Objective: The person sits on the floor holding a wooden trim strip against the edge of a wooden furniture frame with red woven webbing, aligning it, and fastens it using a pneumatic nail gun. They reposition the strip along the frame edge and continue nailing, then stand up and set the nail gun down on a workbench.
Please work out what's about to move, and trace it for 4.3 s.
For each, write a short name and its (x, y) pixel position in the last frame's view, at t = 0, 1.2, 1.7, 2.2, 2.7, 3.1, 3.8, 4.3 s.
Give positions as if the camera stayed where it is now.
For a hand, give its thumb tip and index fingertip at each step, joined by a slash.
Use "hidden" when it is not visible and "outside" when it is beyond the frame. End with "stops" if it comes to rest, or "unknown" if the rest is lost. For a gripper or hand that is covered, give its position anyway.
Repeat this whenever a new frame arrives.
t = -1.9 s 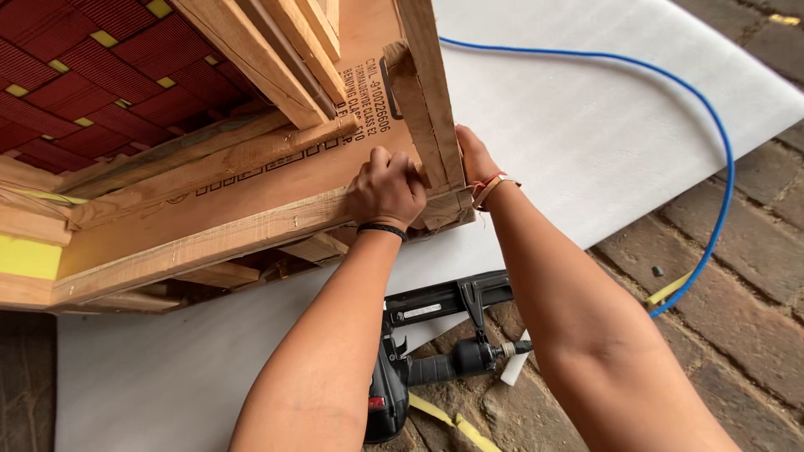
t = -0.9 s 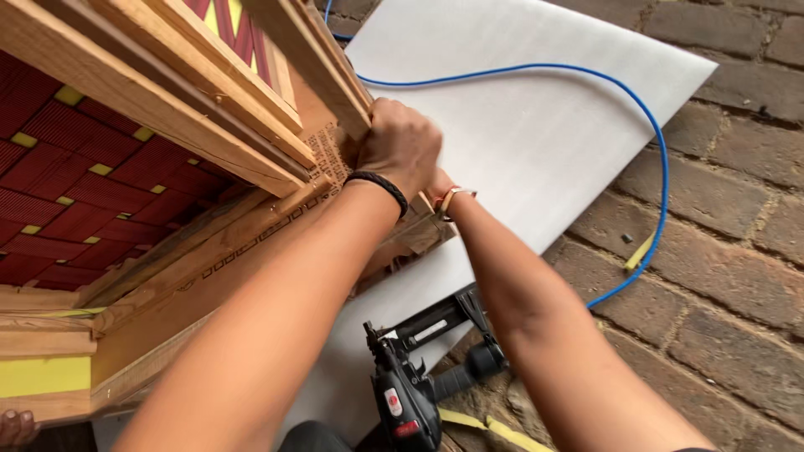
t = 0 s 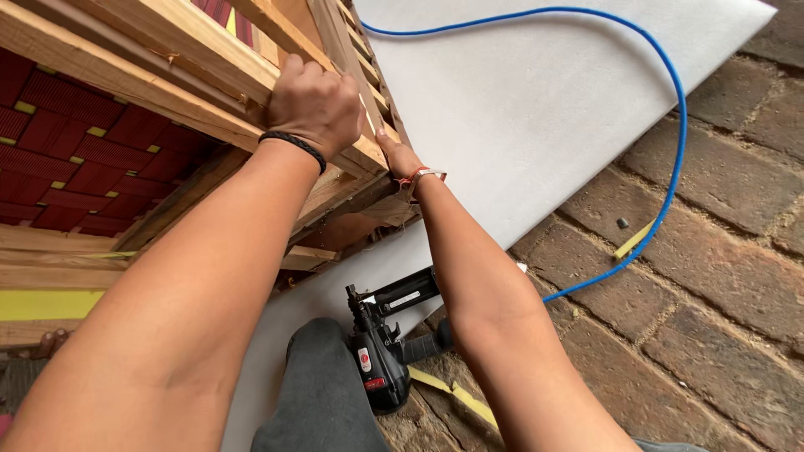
left hand: (350, 91)/(335, 104) (274, 124)/(263, 95) (234, 112)/(215, 83) (248, 108)/(230, 76) (271, 126)/(249, 92) (274, 129)/(255, 91) (353, 239)/(345, 197) (363, 227)/(352, 188)
right hand: (373, 119)/(373, 147) (398, 114)/(379, 120) (373, 114)/(379, 135) (374, 125)/(378, 147) (384, 130)/(392, 162) (366, 183)/(386, 142) (362, 201)/(376, 168) (382, 179)/(397, 174)

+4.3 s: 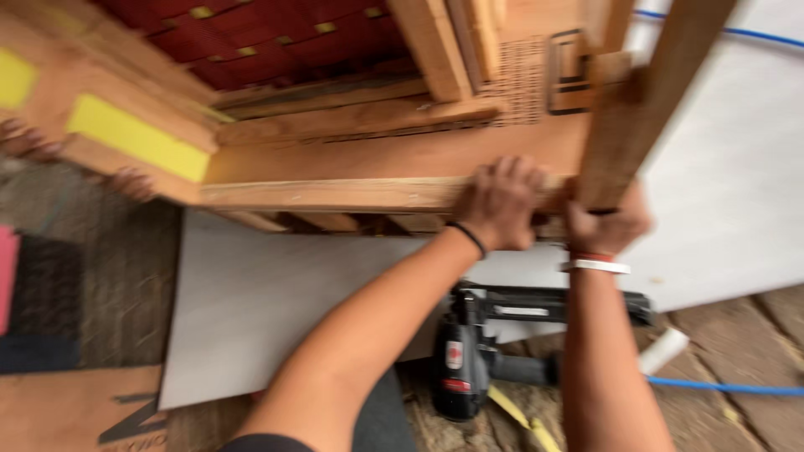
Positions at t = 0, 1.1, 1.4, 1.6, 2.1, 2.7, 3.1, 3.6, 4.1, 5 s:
black pneumatic nail gun: (484, 349) (484, 349) (484, 349) (484, 349) (484, 349) (516, 356) (426, 378) (350, 316) (424, 337) outside
left hand: (522, 222)/(538, 176) (570, 217)/(550, 174) (571, 221)/(549, 174) (571, 225)/(550, 177) (573, 213)/(563, 169) (247, 229)/(209, 215) (251, 229)/(239, 210) (248, 232)/(244, 202) (258, 235)/(253, 225) (610, 226)/(594, 171)
right hand: (576, 180)/(598, 181) (711, 166)/(681, 135) (652, 151)/(631, 137) (637, 151)/(621, 143) (624, 247)/(633, 248) (536, 390)/(548, 339) (456, 404)/(472, 368) (366, 355)/(385, 347) (455, 351)/(460, 335) (685, 360)/(695, 354)

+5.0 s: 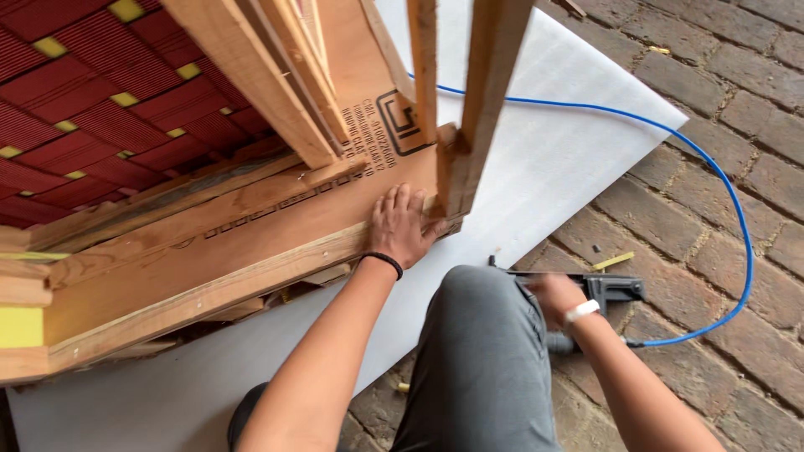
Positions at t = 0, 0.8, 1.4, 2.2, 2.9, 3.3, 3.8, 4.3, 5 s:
black pneumatic nail gun: (584, 299) (500, 328) stops
left hand: (444, 222)/(422, 188) (430, 233)/(415, 194) (398, 197)/(394, 202) (406, 203)/(402, 202) (415, 196)/(410, 200) (418, 193)/(411, 199) (417, 199)/(412, 206) (412, 197)/(407, 201) (415, 191)/(408, 199)
right hand: (519, 290)/(523, 284) (432, 154)/(416, 155) (435, 151)/(423, 156) (449, 165)/(434, 167) (457, 149)/(452, 154) (451, 145)/(442, 140) (455, 149)/(447, 152) (451, 137)/(440, 129) (447, 141)/(444, 139)

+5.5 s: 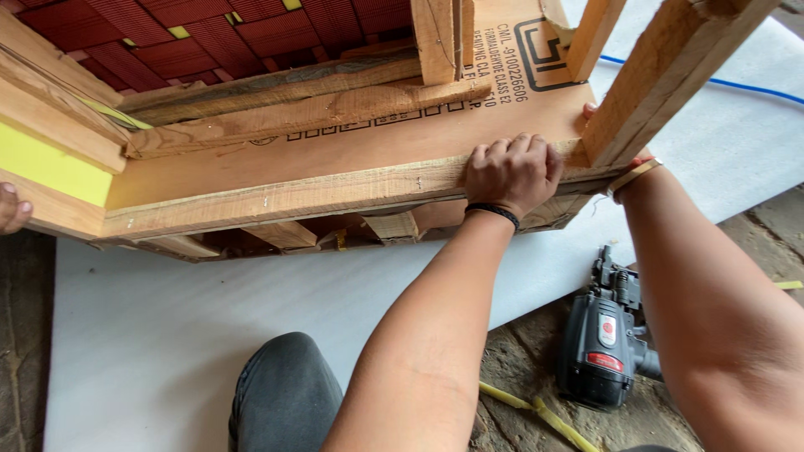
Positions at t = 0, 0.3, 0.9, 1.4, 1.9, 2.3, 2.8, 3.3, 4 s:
black pneumatic nail gun: (608, 336) (608, 336) (608, 336) (608, 336) (608, 336) (608, 336) (608, 336) (671, 354) (791, 44)
left hand: (547, 148)/(534, 155) (548, 148)/(535, 153) (543, 146)/(531, 157) (548, 155)/(538, 160) (546, 155)/(534, 131) (551, 157)/(537, 124) (549, 160)/(536, 125) (550, 158)/(540, 96) (571, 199)/(566, 192)
right hand: (586, 106)/(573, 110) (587, 102)/(580, 105) (587, 108)/(577, 106) (598, 115)/(583, 109) (615, 121)/(586, 126) (621, 117)/(590, 119) (628, 161)/(618, 157) (658, 370)/(660, 333) (686, 154)/(713, 172)

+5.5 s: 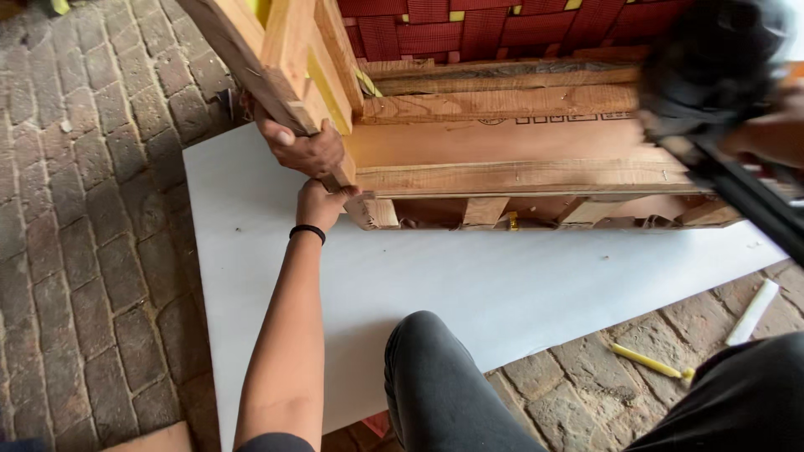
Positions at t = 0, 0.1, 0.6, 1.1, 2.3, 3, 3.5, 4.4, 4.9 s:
black pneumatic nail gun: (722, 107) (619, 113) (358, 118) (345, 108) outside outside hidden hidden outside
left hand: (362, 188)/(346, 183) (368, 193)/(345, 192) (386, 194)/(363, 189) (389, 195)/(366, 189) (468, 265)/(461, 213) outside/(722, 430) outside outside outside
right hand: (725, 140)/(739, 138) (631, 139)/(641, 135) (441, 149)/(455, 152) (419, 136)/(434, 142) (787, 331)/outside outside outside outside outside

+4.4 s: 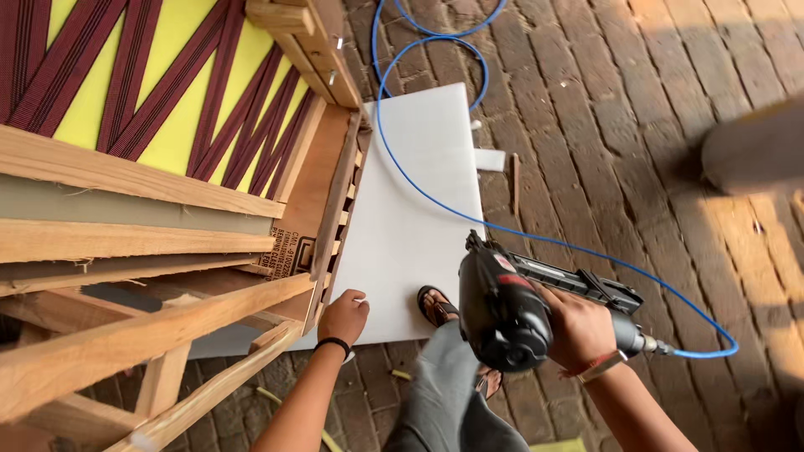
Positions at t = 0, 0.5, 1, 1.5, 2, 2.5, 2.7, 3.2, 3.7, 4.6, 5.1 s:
black pneumatic nail gun: (521, 301) (407, 129) (359, 119) (354, 122) (354, 111) (356, 121) (360, 123) (355, 124) (340, 146) (338, 171) (327, 186)
left hand: (366, 305)/(362, 299) (305, 262)/(293, 262) (273, 283)/(273, 287) (275, 279)/(276, 285) (275, 275)/(272, 281) (277, 276)/(274, 282) (276, 275)/(273, 280) (276, 273)/(273, 279) (278, 270)/(272, 275) (283, 262)/(278, 267) (277, 256)/(272, 259)
right hand: (539, 317)/(532, 280) (418, 155)/(419, 143) (358, 137)/(367, 137) (361, 137)/(370, 133) (357, 128)/(361, 126) (360, 138)/(364, 137) (363, 140)/(368, 138) (358, 141)/(365, 140) (345, 164)/(349, 162) (346, 188)/(350, 185) (336, 199)/(341, 193)

